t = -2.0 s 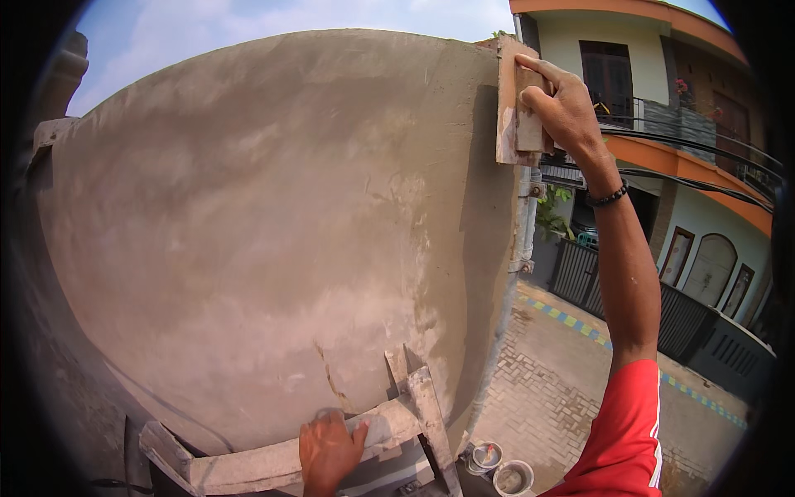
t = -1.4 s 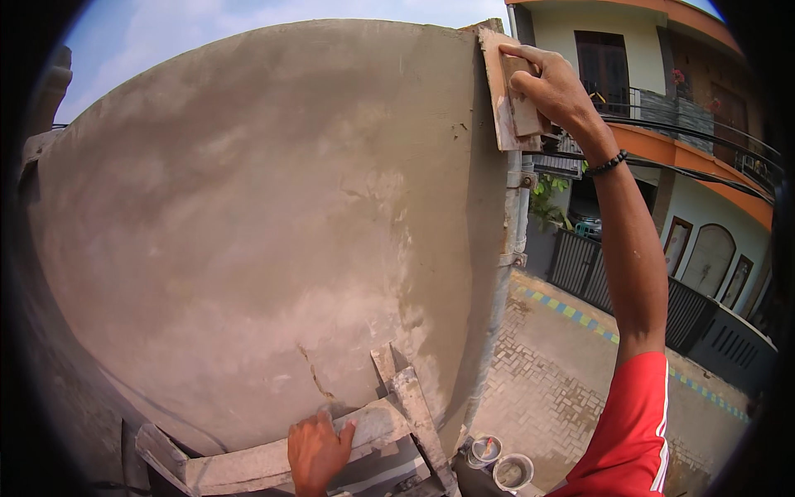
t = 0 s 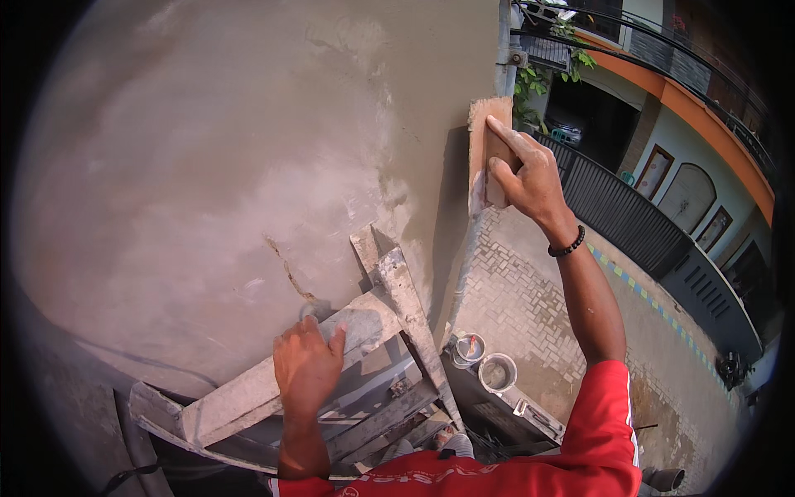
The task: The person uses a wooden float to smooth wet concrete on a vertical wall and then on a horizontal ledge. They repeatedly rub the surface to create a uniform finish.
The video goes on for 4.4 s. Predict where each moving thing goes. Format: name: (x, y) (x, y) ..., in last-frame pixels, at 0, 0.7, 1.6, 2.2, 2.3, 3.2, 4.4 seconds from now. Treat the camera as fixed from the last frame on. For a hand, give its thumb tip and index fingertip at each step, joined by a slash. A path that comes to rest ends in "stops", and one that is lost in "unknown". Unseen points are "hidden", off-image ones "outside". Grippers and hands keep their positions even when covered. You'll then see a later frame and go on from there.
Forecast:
wooden plastering float: (491, 155) (479, 125) (419, 232) (442, 183) (435, 184) (404, 223) (401, 263)
left hand: (340, 329)/(316, 335) (324, 331)/(298, 344) (328, 327)/(305, 337) stops
right hand: (501, 163)/(493, 119) (494, 132)/(486, 85) (418, 258)/(418, 216) (445, 207)/(460, 172) (434, 205)/(452, 170) (406, 248)/(418, 209) (412, 277)/(415, 244)

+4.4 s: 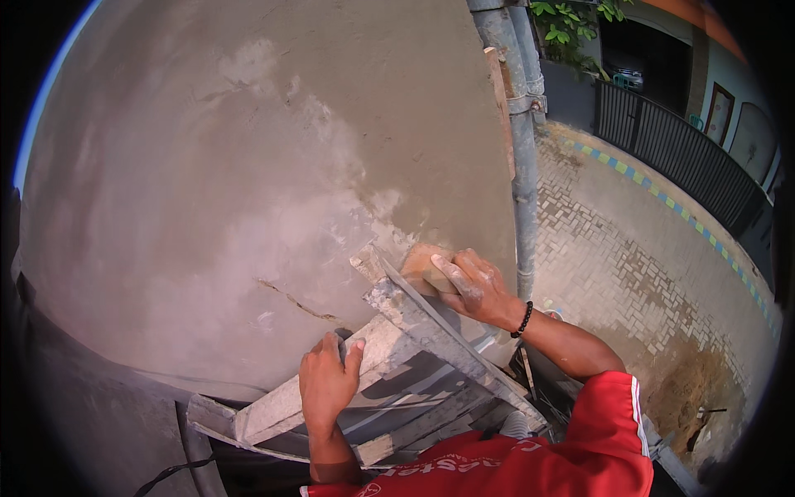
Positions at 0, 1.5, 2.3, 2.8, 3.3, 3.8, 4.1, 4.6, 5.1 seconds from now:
wooden plastering float: (430, 271) (483, 238) (491, 257) (464, 267) (461, 275) (453, 250) (486, 248) (465, 270) (459, 273)
right hand: (446, 283)/(440, 250) (486, 247)/(483, 215) (496, 269)/(489, 231) (475, 267)/(459, 234) (467, 288)/(451, 259) (456, 264)/(446, 230) (481, 265)/(477, 226) (463, 286)/(459, 250) (463, 282)/(452, 249)

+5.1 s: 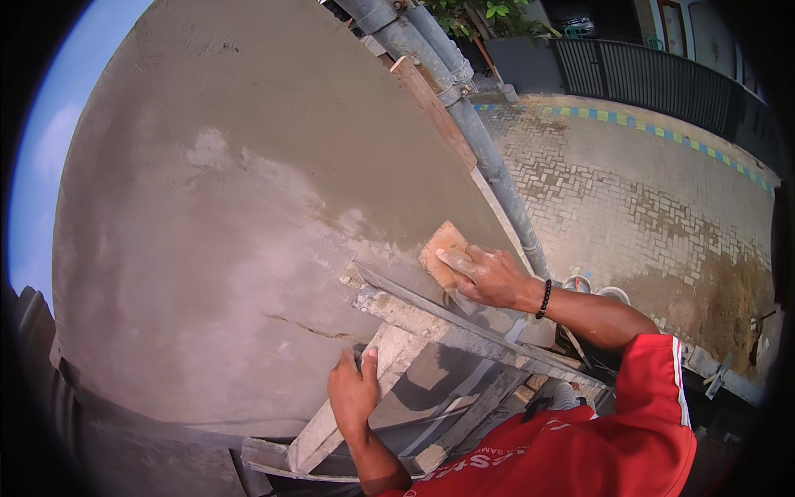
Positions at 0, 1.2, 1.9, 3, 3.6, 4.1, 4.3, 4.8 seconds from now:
wooden plastering float: (451, 262) (473, 216) (451, 157) (476, 147) (450, 238) (363, 137) (442, 235) (371, 139)
left hand: (373, 348)/(359, 362) (390, 352)/(371, 355) (391, 354)/(372, 359) (385, 348)/(369, 358) (388, 346)/(369, 355) (384, 353)/(367, 363) (389, 345)/(374, 355) (391, 351)/(373, 358)
right hand: (458, 269)/(437, 242) (484, 225)/(463, 195) (461, 164)/(437, 126) (486, 151)/(458, 108) (466, 245)/(439, 217) (380, 140)/(345, 99) (462, 245)/(428, 219) (385, 144)/(352, 104)

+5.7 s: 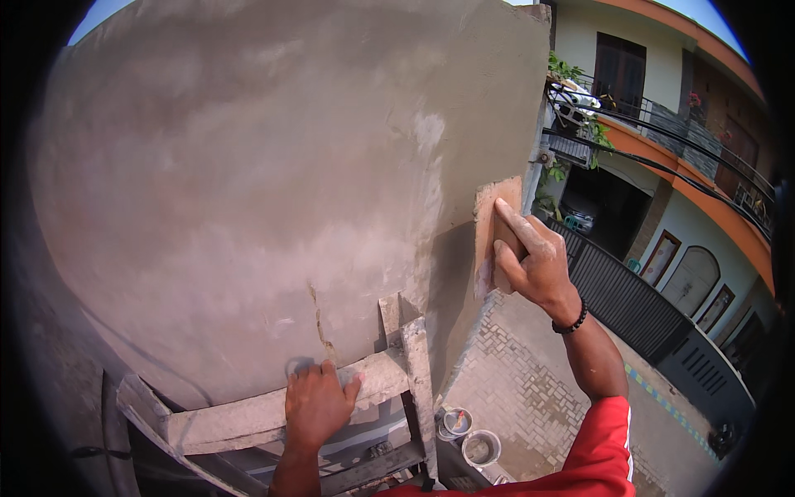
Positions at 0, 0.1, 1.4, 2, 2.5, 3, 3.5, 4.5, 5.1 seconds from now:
wooden plastering float: (498, 236) (528, 119) (523, 93) (490, 253) (455, 272) (458, 207) (487, 143) (436, 311) (461, 257)
right hand: (503, 243)/(497, 199) (542, 119)/(539, 78) (531, 90)/(524, 51) (493, 261)/(485, 221) (464, 276)/(461, 235) (468, 213)/(467, 169) (500, 142)/(495, 105) (441, 329)/(436, 296) (470, 261)/(473, 229)

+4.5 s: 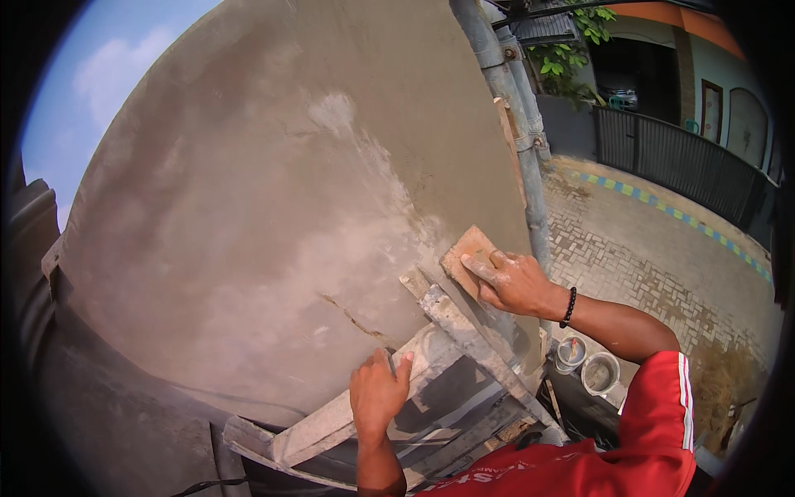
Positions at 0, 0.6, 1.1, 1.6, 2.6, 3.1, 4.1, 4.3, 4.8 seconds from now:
wooden plastering float: (473, 263) (468, 200) (527, 243) (458, 201) (508, 192) (497, 297) (442, 30) (456, 187) (587, 315)
left hand: (409, 356)/(387, 365) (407, 359)/(385, 368) (409, 357)/(387, 362) (414, 363)/(392, 365) (409, 355)/(387, 361) (404, 353)/(381, 363) (412, 355)/(391, 362) (413, 357)/(393, 363) (428, 352)/(407, 357)
right hand: (487, 280)/(466, 249) (479, 202)/(469, 166) (533, 234)/(501, 207) (466, 215)/(449, 172) (513, 201)/(498, 162) (505, 295)/(493, 269) (454, 28)/(432, 3) (470, 203)/(448, 165) (592, 314)/(591, 288)

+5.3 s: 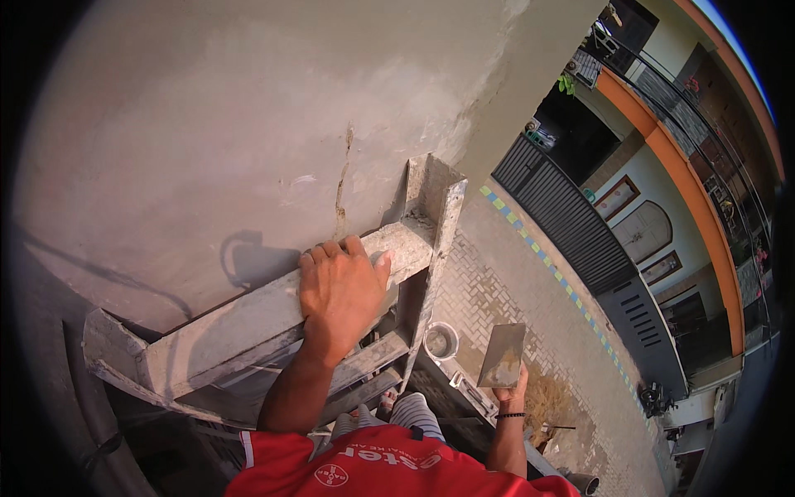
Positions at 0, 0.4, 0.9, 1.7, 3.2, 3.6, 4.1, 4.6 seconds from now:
wooden plastering float: (502, 355) (511, 342) (498, 305) (598, 50) outside hidden outside hidden
left hand: (381, 258)/(347, 260) (371, 260)/(336, 260) (369, 267)/(334, 257) (346, 293)/(317, 277) (363, 298)/(337, 293) (360, 300)/(333, 289) (361, 298)/(334, 293) (361, 300)/(336, 296)
right hand: (518, 356)/(508, 349) (526, 355)/(513, 343) (513, 308)/(506, 291) (601, 54)/(609, 51) outside unknown

